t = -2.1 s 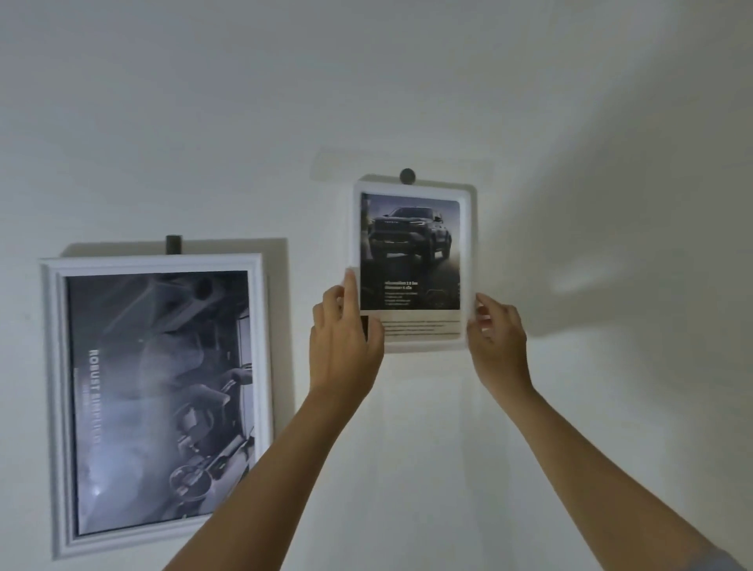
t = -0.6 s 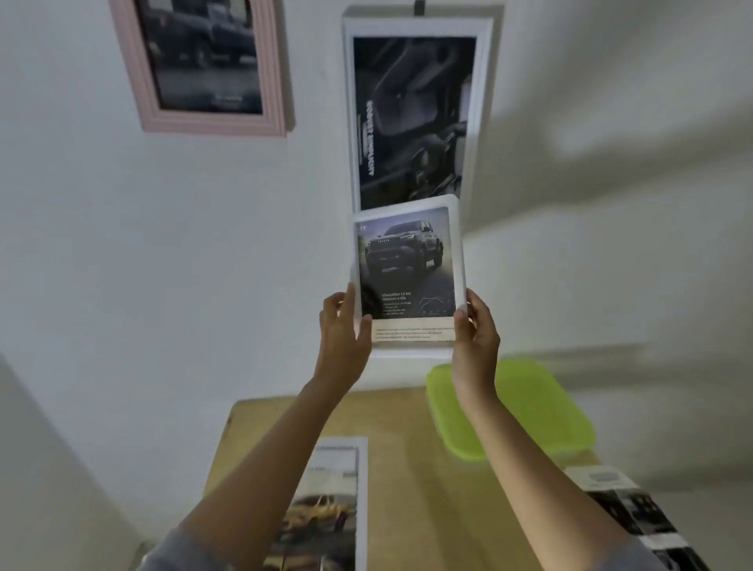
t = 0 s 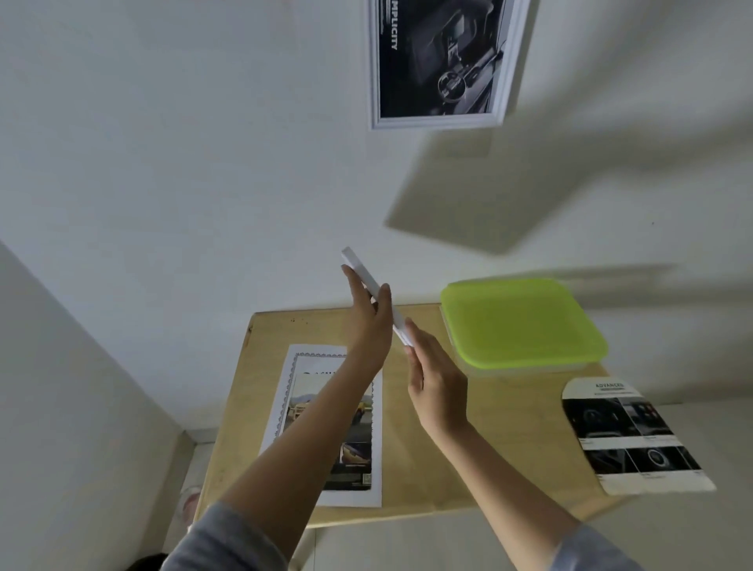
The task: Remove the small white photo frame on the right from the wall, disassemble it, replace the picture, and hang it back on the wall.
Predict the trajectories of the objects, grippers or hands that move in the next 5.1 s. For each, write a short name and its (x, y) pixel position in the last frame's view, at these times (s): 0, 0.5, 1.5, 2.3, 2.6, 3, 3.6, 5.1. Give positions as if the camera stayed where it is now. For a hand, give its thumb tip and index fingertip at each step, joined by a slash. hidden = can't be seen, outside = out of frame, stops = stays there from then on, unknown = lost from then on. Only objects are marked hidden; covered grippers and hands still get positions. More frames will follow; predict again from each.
small white photo frame: (376, 294) (358, 348) (437, 437) (414, 433) stops
brown backing board with stand: hidden (369, 343) (437, 437) (414, 433) stops
left hand: (386, 284)/(345, 261) (343, 313)/(323, 289) (405, 426)/(387, 403) (391, 431)/(368, 402) (391, 431)/(368, 402) (395, 430)/(367, 401) (394, 433)/(364, 403) (405, 483)/(364, 431)
right hand: (411, 348)/(405, 321) (400, 380)/(396, 355) (476, 433)/(477, 412) (453, 430)/(455, 409) (453, 427)/(454, 407) (438, 389)/(441, 371) (428, 387)/(437, 376) (441, 415)/(444, 392)

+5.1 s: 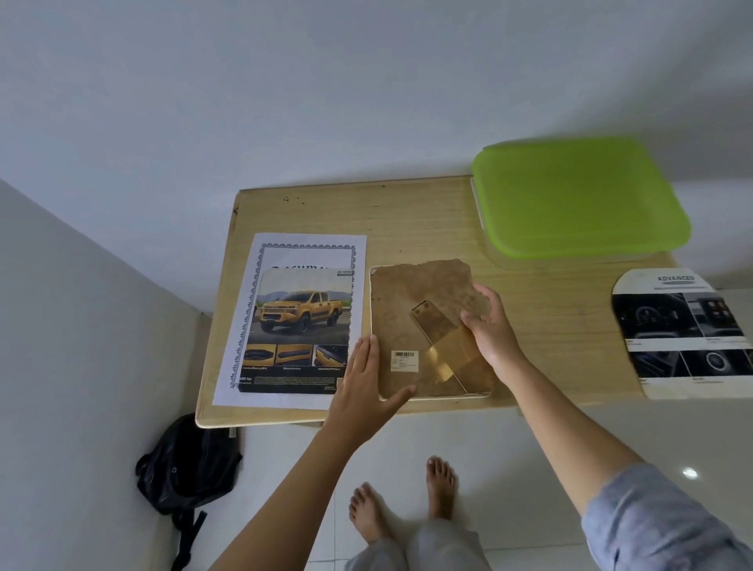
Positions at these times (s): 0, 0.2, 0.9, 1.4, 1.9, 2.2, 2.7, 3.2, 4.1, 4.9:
brown backing board with stand: (429, 330) (427, 328) (528, 341) (532, 341) (545, 343) (539, 340) stops
dark truck / car interior picture: hidden hidden (425, 334) (425, 334) (425, 334) (425, 334) (425, 334) (417, 332) (410, 326) (428, 323)
left hand: (417, 386)/(371, 330) (422, 404)/(368, 335) (420, 400)/(370, 336) (421, 400)/(372, 336) (421, 400)/(371, 336) (421, 398)/(370, 335) (421, 396)/(371, 335) (418, 397)/(369, 336) stops
right hand: (462, 312)/(467, 286) (462, 312)/(470, 291) (573, 345)/(581, 334) (521, 342)/(534, 317) (500, 359)/(510, 328) (491, 359)/(487, 331) (483, 361)/(479, 333) (442, 369)/(465, 335) (427, 367)/(444, 336) (459, 344)/(479, 304)

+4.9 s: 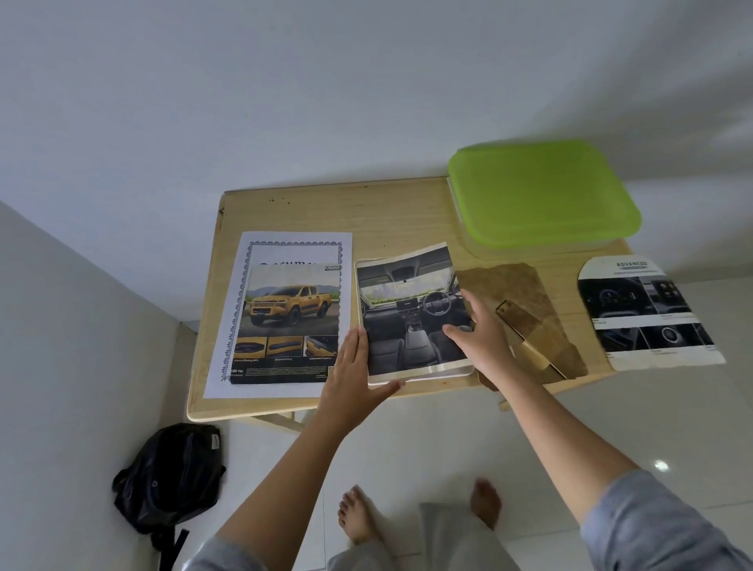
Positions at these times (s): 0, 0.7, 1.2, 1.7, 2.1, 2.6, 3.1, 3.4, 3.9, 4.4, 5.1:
dark truck / car interior picture: (413, 312) (510, 304) (641, 313) (628, 311) (622, 315) (628, 311) stops
left hand: (405, 378)/(360, 323) (462, 355)/(441, 322) (566, 328)/(528, 316) (579, 331)/(536, 308) (585, 332)/(539, 307) (549, 318)/(518, 295) (312, 345)/(293, 335) (289, 356)/(269, 328) (288, 352)/(270, 340) (289, 353)/(269, 335) (291, 347)/(274, 331)
right hand: (444, 325)/(461, 288) (564, 311)/(564, 272) (710, 321)/(713, 295) (638, 329)/(640, 305) (627, 329)/(634, 304) (586, 311)/(588, 289) (351, 296)/(348, 272) (324, 278)/(324, 253) (324, 281)/(325, 262) (311, 280)/(314, 262) (305, 255)/(299, 250)

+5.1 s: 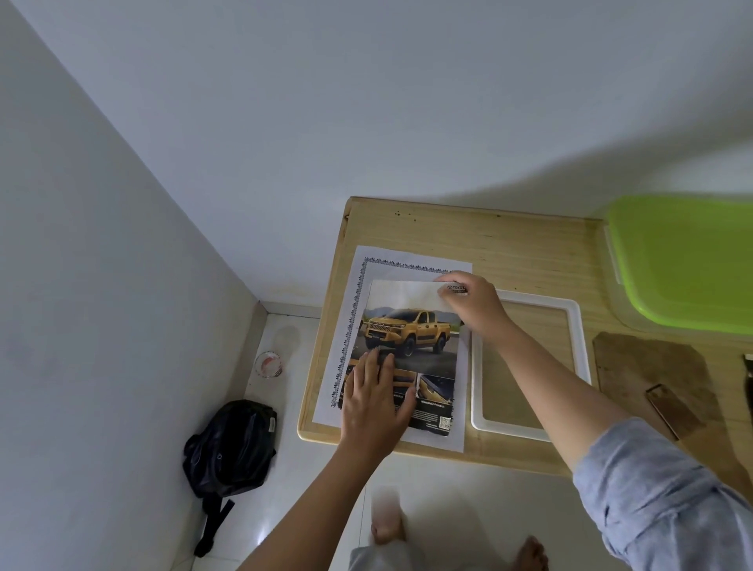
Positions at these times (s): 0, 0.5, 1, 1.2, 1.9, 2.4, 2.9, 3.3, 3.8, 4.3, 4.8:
brown backing board with stand: (666, 404) (666, 404) (666, 404) (666, 404) (666, 404) (666, 404) (666, 404) (666, 404) (669, 415) (672, 423) (581, 404)
yellow pickup truck picture: (402, 354) (447, 305) (579, 302) (609, 323) (584, 340) (587, 378) (600, 374) (610, 376) (629, 390) stops
left hand: (413, 385)/(389, 358) (475, 358)/(468, 319) (508, 320)/(519, 293) (527, 308)/(539, 278) (481, 320)/(491, 300) (481, 375)/(473, 348) (489, 374)/(476, 341) (493, 379)/(477, 342) (524, 443)/(481, 351) (524, 437)/(487, 353) (520, 438)/(488, 357)
right hand: (442, 288)/(433, 279) (499, 251)/(492, 237) (586, 232)/(601, 205) (612, 220)/(649, 193) (559, 348)/(568, 329) (579, 391)/(589, 372) (534, 392)/(536, 355) (532, 390)/(532, 355) (649, 385)/(662, 366) (673, 411)/(688, 397) (587, 388)/(594, 372)

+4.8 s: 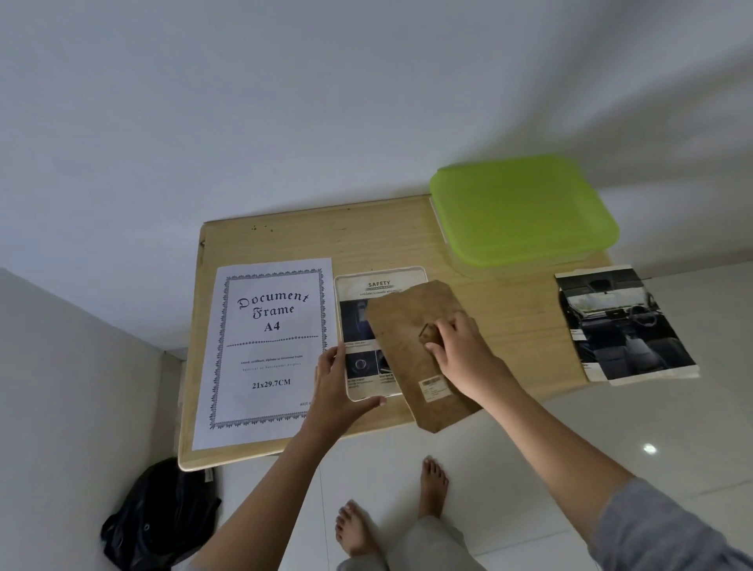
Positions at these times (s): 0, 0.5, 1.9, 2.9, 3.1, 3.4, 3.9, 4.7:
brown backing board with stand: (433, 354) (391, 332) stops
left hand: (388, 400)/(350, 338) (377, 396)/(352, 344) (383, 380)/(356, 340) stops
right hand: (428, 339)/(436, 324) (387, 318)/(399, 304) (434, 348)/(433, 323) (431, 351)/(443, 320) (431, 352)/(443, 320) (436, 365)/(445, 325) (435, 366)/(446, 328) (437, 356)/(449, 332)

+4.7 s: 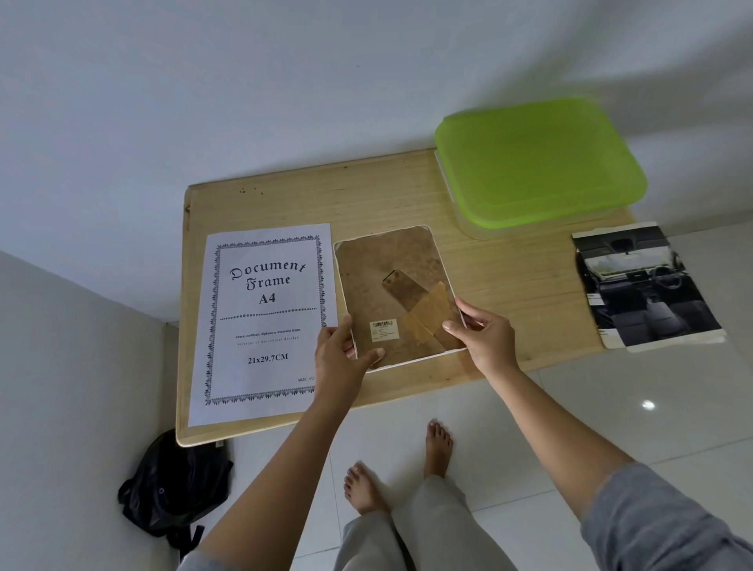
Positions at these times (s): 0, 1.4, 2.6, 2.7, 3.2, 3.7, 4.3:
left hand: (383, 349)/(349, 312) (357, 292)/(337, 270) (380, 303)/(353, 278) (380, 309)/(351, 281) stops
right hand: (444, 325)/(456, 299) (404, 283)/(408, 260) (397, 289)/(399, 269) (398, 294)/(401, 269) (398, 297)/(400, 268) (426, 305)/(434, 274) (426, 304)/(434, 279)

